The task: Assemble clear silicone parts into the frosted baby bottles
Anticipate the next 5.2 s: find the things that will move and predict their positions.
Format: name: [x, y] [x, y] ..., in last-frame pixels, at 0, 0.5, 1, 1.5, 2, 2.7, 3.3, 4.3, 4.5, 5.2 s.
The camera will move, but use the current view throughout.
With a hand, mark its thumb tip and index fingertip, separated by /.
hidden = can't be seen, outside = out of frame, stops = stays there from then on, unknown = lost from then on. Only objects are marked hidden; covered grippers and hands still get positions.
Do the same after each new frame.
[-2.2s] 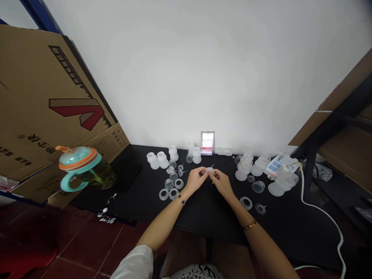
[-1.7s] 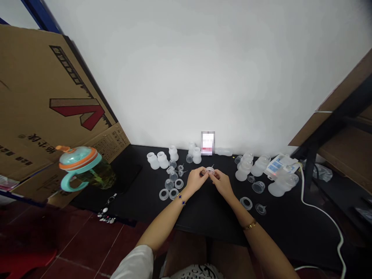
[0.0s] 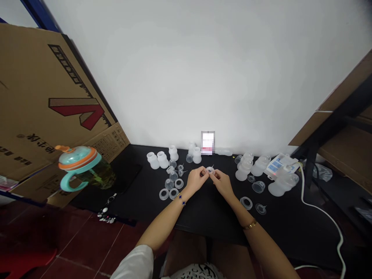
right hand: [210, 172]/[213, 179] [210, 172]/[213, 179] [210, 172]/[214, 180] [210, 172]/[215, 180] [210, 172]/[215, 180] [210, 172]/[214, 179] [209, 172]/[212, 179] [210, 171]/[209, 170] stops

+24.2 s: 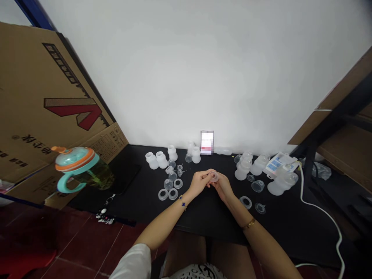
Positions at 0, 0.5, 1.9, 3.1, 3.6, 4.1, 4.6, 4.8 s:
frosted collar ring with clear silicone nipple: [214, 177] [215, 177] [208, 171] stops
left hand: [214, 173]/[217, 172] [214, 173]/[217, 172] [208, 168]/[209, 168] [210, 172]/[210, 168] [209, 172]/[210, 166] [209, 172]/[210, 166] [208, 172]/[206, 163] [207, 173]/[206, 168]
right hand: [211, 174]/[211, 176] [211, 174]/[211, 176] [214, 167]/[210, 167] stops

